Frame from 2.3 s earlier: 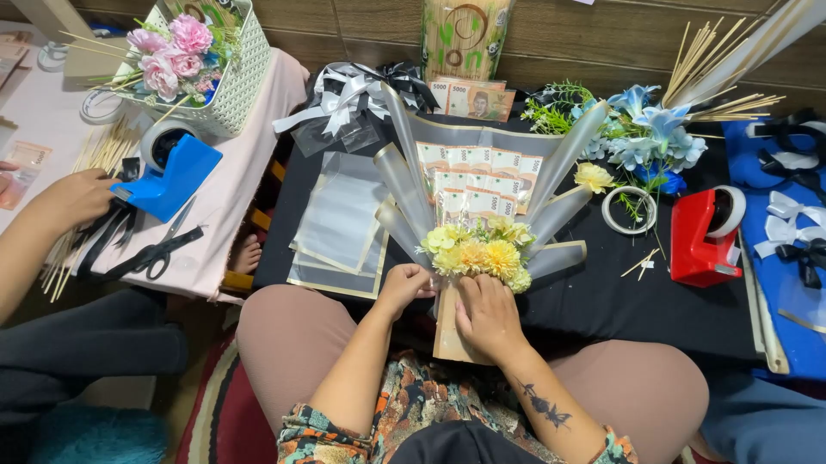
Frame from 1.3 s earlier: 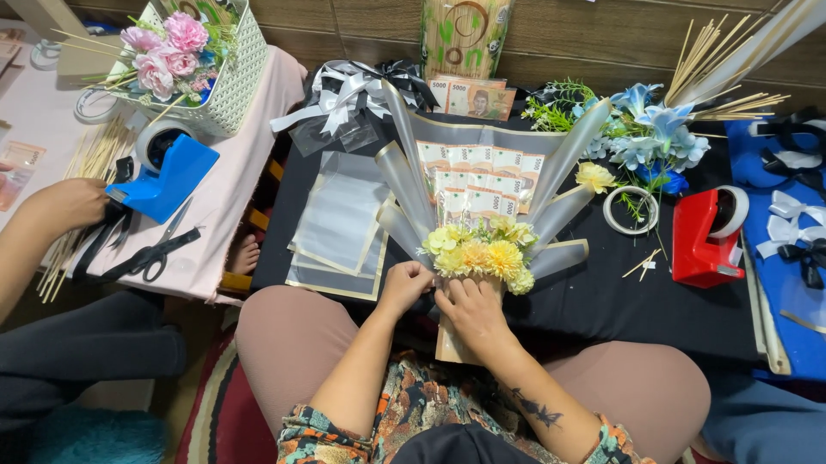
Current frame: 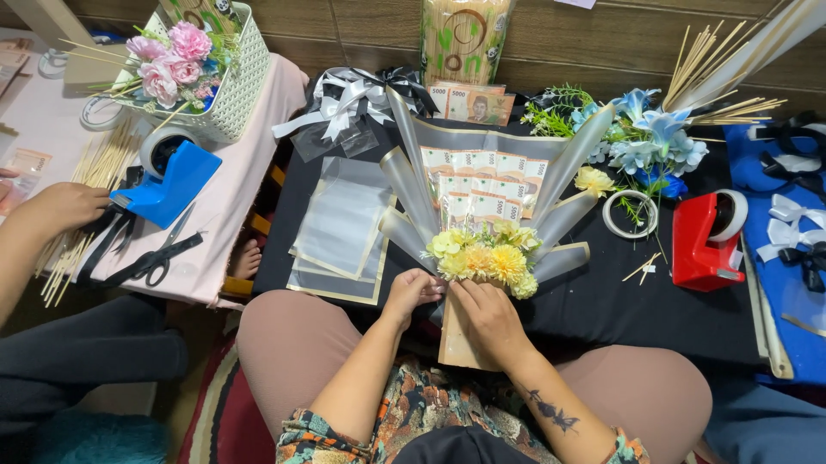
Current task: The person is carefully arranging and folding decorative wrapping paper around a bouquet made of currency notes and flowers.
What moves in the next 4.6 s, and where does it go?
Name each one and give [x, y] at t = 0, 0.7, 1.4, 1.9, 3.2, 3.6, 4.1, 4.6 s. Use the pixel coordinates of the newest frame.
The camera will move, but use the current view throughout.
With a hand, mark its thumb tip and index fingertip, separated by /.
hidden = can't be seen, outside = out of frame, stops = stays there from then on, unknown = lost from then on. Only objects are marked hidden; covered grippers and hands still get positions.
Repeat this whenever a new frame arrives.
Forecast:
left hand: [432, 282]/[434, 284] [431, 284]/[425, 273] [432, 287]/[426, 267] [432, 283]/[431, 264] [431, 281]/[416, 265] [432, 279]/[418, 267] [437, 283]/[437, 267] [434, 290]/[435, 276]
right hand: [469, 301]/[449, 281] [464, 300]/[448, 285] [460, 297]/[450, 290] [457, 295]/[448, 288] [454, 295]/[442, 279] [463, 303]/[450, 287] [502, 309]/[513, 304] [491, 316]/[519, 309]

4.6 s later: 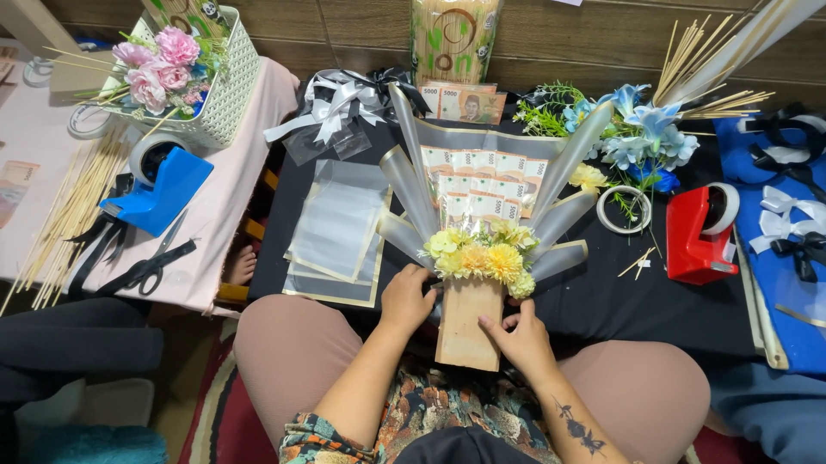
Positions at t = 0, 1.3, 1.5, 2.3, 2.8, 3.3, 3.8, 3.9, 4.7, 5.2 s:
money and yellow flower bouquet: [478, 235] [483, 231] [480, 229] [480, 228] [483, 227] [483, 226] [483, 227] [482, 226] [491, 222] [493, 222]
left hand: [430, 293]/[431, 279] [378, 183]/[402, 186] [383, 166]/[403, 171] [455, 306]/[451, 325] [459, 314]/[448, 303] [466, 321]/[446, 299] [465, 323]/[445, 302] [464, 324]/[443, 301] [393, 283]/[394, 268] [365, 275]/[366, 273]
right hand: [487, 317]/[515, 310] [480, 326]/[517, 308] [479, 324]/[517, 307] [481, 313]/[498, 308] [487, 311]/[489, 313] [488, 310]/[490, 312] [488, 312]/[492, 313] [489, 312]/[492, 312] [499, 310]/[500, 311] [506, 311]/[498, 311]

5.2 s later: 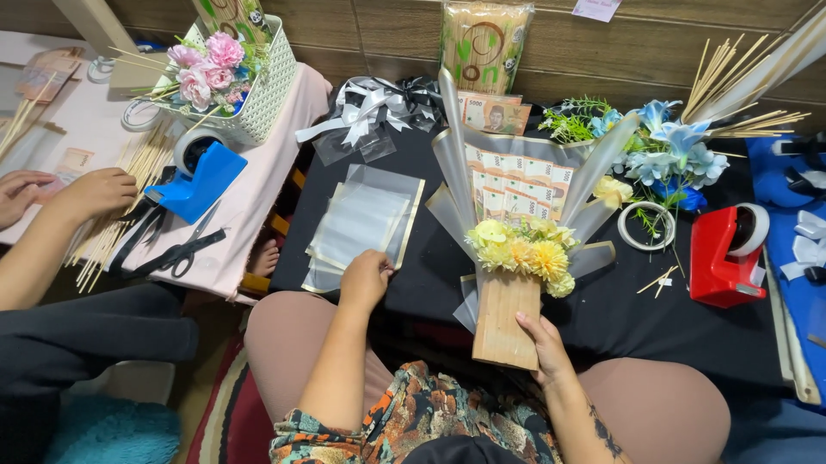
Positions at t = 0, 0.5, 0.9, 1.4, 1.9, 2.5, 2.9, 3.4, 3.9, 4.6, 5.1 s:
money and yellow flower bouquet: [516, 228] [521, 226] [522, 226] [512, 227] [505, 229] [498, 228] stops
large translucent gold-edged wrapping sheet: [368, 236] [391, 248] [432, 271] [477, 300] [492, 308] [492, 313] stops
left hand: [387, 272]/[388, 271] [411, 287]/[413, 257] [432, 298]/[444, 285] [456, 329]/[457, 284] [449, 312]/[457, 291] [453, 316]/[456, 282] [430, 279]/[420, 259] [432, 281]/[419, 263] [457, 311]/[458, 295] [457, 312]/[457, 296] [446, 286]/[446, 280]
right hand: [525, 317]/[517, 317] [530, 317]/[521, 316] [527, 320]/[518, 312] [518, 322]/[515, 315] [506, 313]/[512, 312] [497, 313]/[518, 304] [496, 312]/[523, 303] [494, 312]/[519, 306] [493, 311]/[524, 302] [468, 336]/[480, 293] [466, 336]/[478, 291]

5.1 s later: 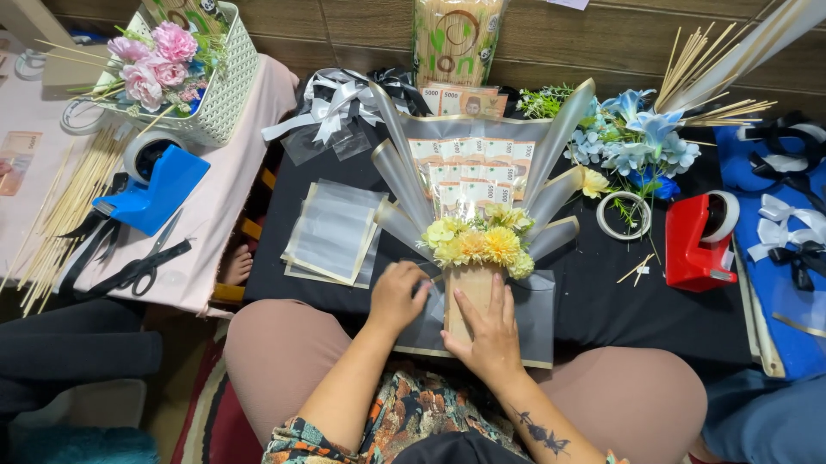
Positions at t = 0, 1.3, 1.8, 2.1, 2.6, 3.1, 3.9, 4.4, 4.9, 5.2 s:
left hand: [425, 286]/[424, 280] [418, 279]/[413, 278] [435, 281]/[426, 290] [446, 280]/[440, 292] [455, 296]/[455, 288] [460, 304]/[459, 288] [465, 303]/[462, 289] [459, 307]/[459, 290] [468, 308]/[473, 285] [470, 307]/[481, 279]
right hand: [447, 335]/[456, 290] [446, 335]/[455, 293] [445, 336]/[454, 293] [444, 335]/[453, 292] [465, 322]/[458, 300] [466, 327]/[472, 283] [468, 292]/[456, 268] [479, 318]/[484, 287] stops

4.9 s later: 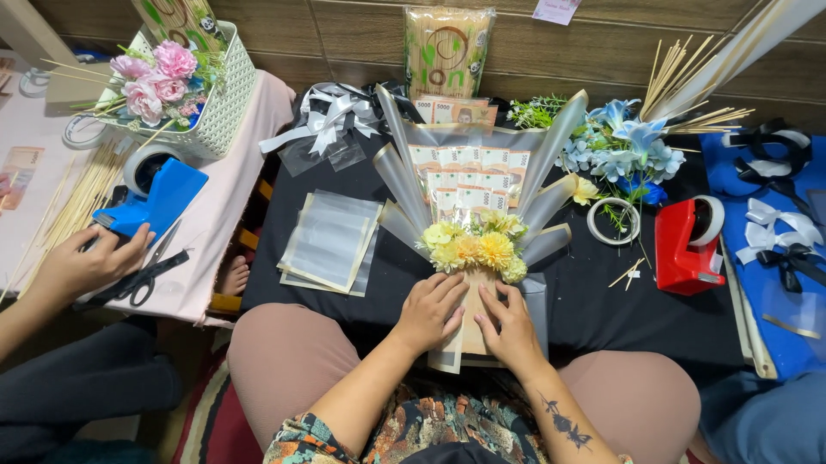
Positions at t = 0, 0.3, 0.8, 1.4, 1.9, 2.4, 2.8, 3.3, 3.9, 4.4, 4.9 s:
left hand: [462, 307]/[467, 285] [465, 307]/[476, 279] [488, 319]/[491, 286] [491, 319]/[490, 288] [485, 318]/[490, 289] [461, 303]/[465, 275] [464, 303]/[463, 281] [467, 308]/[468, 280] [471, 310]/[471, 281] [470, 309]/[468, 282] [470, 311]/[464, 281]
right hand: [474, 319]/[478, 287] [475, 316]/[481, 286] [535, 294]/[553, 284] [497, 306]/[504, 290] [485, 303]/[490, 282] [489, 298]/[489, 283] [480, 295]/[484, 278] [478, 301]/[475, 278] [475, 304]/[472, 276] [472, 310]/[472, 275] [472, 323]/[472, 274]

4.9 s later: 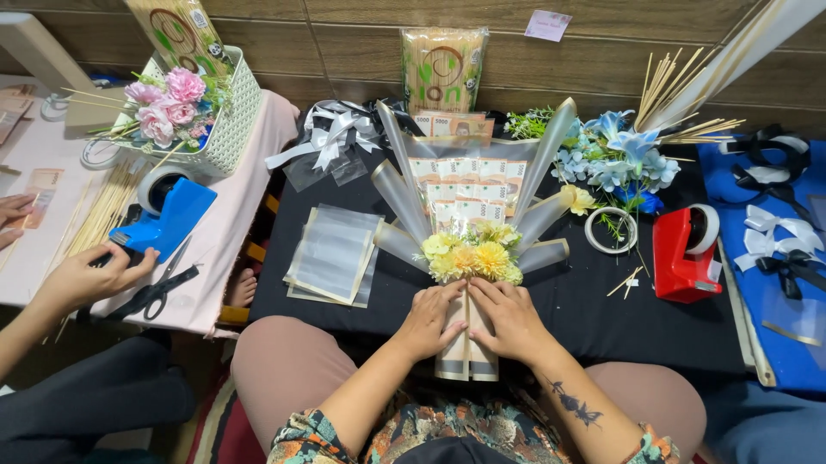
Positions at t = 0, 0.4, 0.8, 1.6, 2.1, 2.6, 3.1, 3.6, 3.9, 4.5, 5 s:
left hand: [467, 324]/[460, 295] [469, 323]/[458, 293] [468, 325]/[467, 280] [475, 336]/[471, 291] [476, 335]/[471, 291] [477, 337]/[468, 297] [476, 337]/[467, 285] [473, 338]/[462, 278] [404, 255]/[387, 251] [396, 196]/[377, 177] [417, 217]/[417, 211]
right hand: [469, 336]/[469, 287] [471, 337]/[473, 279] [470, 340]/[481, 278] [474, 370]/[477, 283] [480, 350]/[481, 303] [481, 354]/[478, 298] [481, 352]/[474, 294] [479, 351]/[465, 297] stops

